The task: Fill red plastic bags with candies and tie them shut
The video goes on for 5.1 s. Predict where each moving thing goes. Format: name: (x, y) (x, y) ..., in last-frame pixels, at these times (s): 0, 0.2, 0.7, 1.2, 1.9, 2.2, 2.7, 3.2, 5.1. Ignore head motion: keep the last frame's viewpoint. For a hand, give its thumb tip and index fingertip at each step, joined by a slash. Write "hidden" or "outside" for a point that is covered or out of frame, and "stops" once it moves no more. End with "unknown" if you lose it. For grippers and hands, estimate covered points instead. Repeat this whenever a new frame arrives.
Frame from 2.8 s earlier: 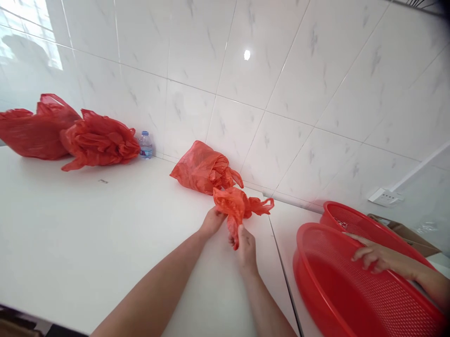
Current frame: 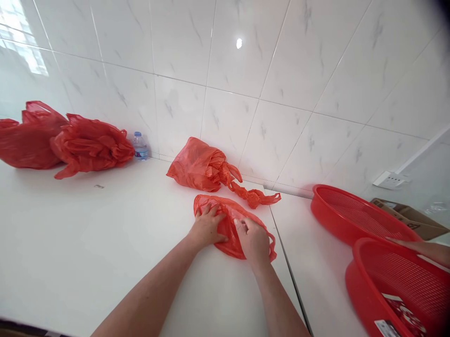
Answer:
red plastic bag: (232, 227) (234, 232) (237, 228) (237, 233) (224, 221) (223, 221) (222, 221) (222, 221) (226, 223)
red plastic colander with white label: (404, 290) (404, 290) (404, 290) (404, 290) (404, 290) outside outside (417, 321) (377, 299)
left hand: (224, 239)/(227, 216) (222, 247)/(229, 227) (221, 211)/(219, 211) (213, 207)/(213, 205) (201, 202)/(199, 202) stops
right hand: (237, 222)/(237, 229) (241, 225)/(244, 212) (257, 233)/(250, 218) (243, 226)/(238, 222) (303, 252)/(300, 236) outside/(418, 324) outside outside/(337, 336) (397, 221)/(383, 219)

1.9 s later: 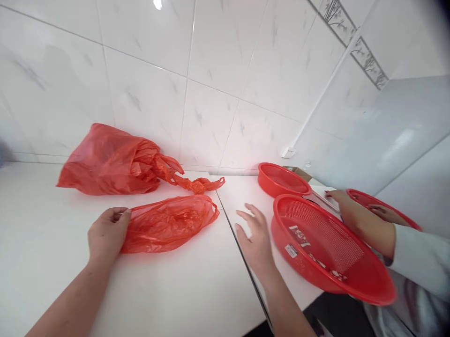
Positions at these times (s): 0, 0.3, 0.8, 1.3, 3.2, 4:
red plastic colander with white label: (327, 248) (327, 246) (322, 250) (301, 241) (286, 236) (286, 236)
handful of red-and-white wrapped candies: (301, 238) (301, 238) (301, 238) (301, 238) hidden (189, 214)
right hand: (241, 226)/(237, 213) (300, 253)/(303, 240) (301, 292)/(289, 270) (283, 299)/(268, 275) (290, 182)/(284, 182) (198, 215)/(193, 214)

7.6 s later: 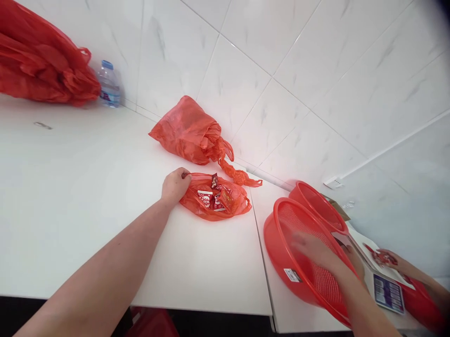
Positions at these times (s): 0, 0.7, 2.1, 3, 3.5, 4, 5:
left hand: (189, 176)/(190, 177) (187, 174)/(189, 176) (195, 177)/(197, 172) (207, 202)/(213, 184) (199, 188)/(211, 183) (203, 196)/(204, 195) (198, 194)/(203, 194)
right hand: (298, 234)/(297, 232) (232, 199)/(233, 192) (241, 203)/(237, 190) (243, 204)/(239, 190) (241, 204)/(236, 190) (242, 205)/(238, 190) (220, 210)/(217, 194)

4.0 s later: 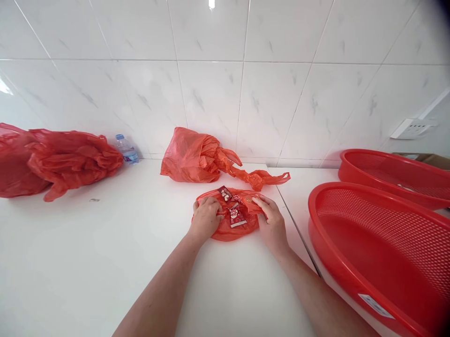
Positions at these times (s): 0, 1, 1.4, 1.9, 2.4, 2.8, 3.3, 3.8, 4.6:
red plastic bag: (230, 215) (231, 215) (232, 215) (233, 215) (232, 215) (235, 212) (233, 212) (233, 217) (240, 216)
handful of orange and dark red wrapped candies: (234, 198) (234, 198) (234, 198) (234, 198) (234, 198) (239, 204) (242, 206) (238, 208) hidden
left hand: (220, 215)/(221, 214) (215, 215)/(220, 213) (222, 212)/(220, 212) (207, 200)/(207, 194) (200, 200)/(196, 190) (194, 197)/(190, 188) (199, 193)/(197, 192) (215, 202)/(218, 193) (250, 228)/(254, 215)
right hand: (264, 214)/(252, 199) (241, 226)/(232, 209) (249, 215)/(245, 204) (267, 213)/(265, 194) (266, 205)/(270, 200) (276, 202)/(275, 205) (264, 206)/(264, 207) (240, 221)/(236, 216) (246, 212)/(242, 203)

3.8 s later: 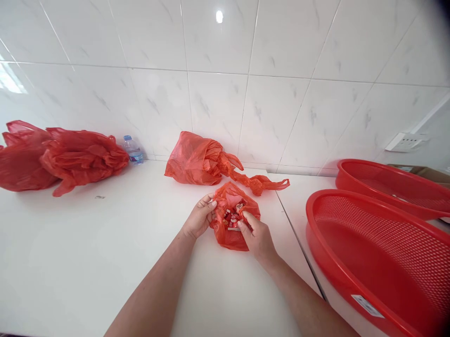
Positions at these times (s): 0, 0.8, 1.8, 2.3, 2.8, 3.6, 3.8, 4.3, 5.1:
red plastic bag: (234, 218) (241, 218) (227, 214) (231, 216) (235, 195) (229, 224) (231, 226) (234, 219) (234, 240)
left hand: (218, 203)/(220, 195) (250, 229)/(255, 216) (190, 198)/(188, 196) (206, 197)/(201, 190) (181, 161)/(178, 162) (191, 230)/(191, 206) (212, 229)/(215, 211) (213, 199)/(218, 200) (232, 215)/(227, 216)
right hand: (241, 222)/(238, 218) (247, 214)/(243, 205) (240, 224)/(244, 205) (254, 214)/(254, 209) (315, 177)/(307, 177) (267, 224)/(279, 202) (253, 218)/(255, 196) (257, 199)/(259, 198) (230, 212)/(226, 213)

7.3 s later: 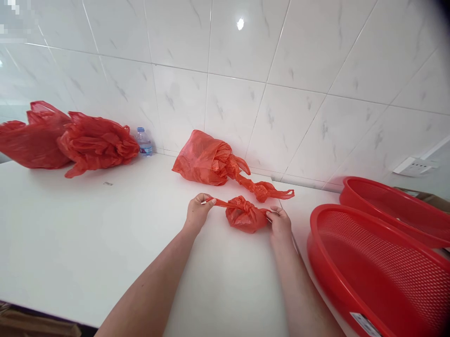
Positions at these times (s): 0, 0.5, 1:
red plastic bag: (244, 215) (237, 220) (162, 196)
left hand: (216, 199)/(212, 203) (235, 214)/(234, 200) (172, 190)/(165, 185)
right hand: (266, 211)/(271, 208) (256, 207)/(252, 207) (254, 211)/(251, 210)

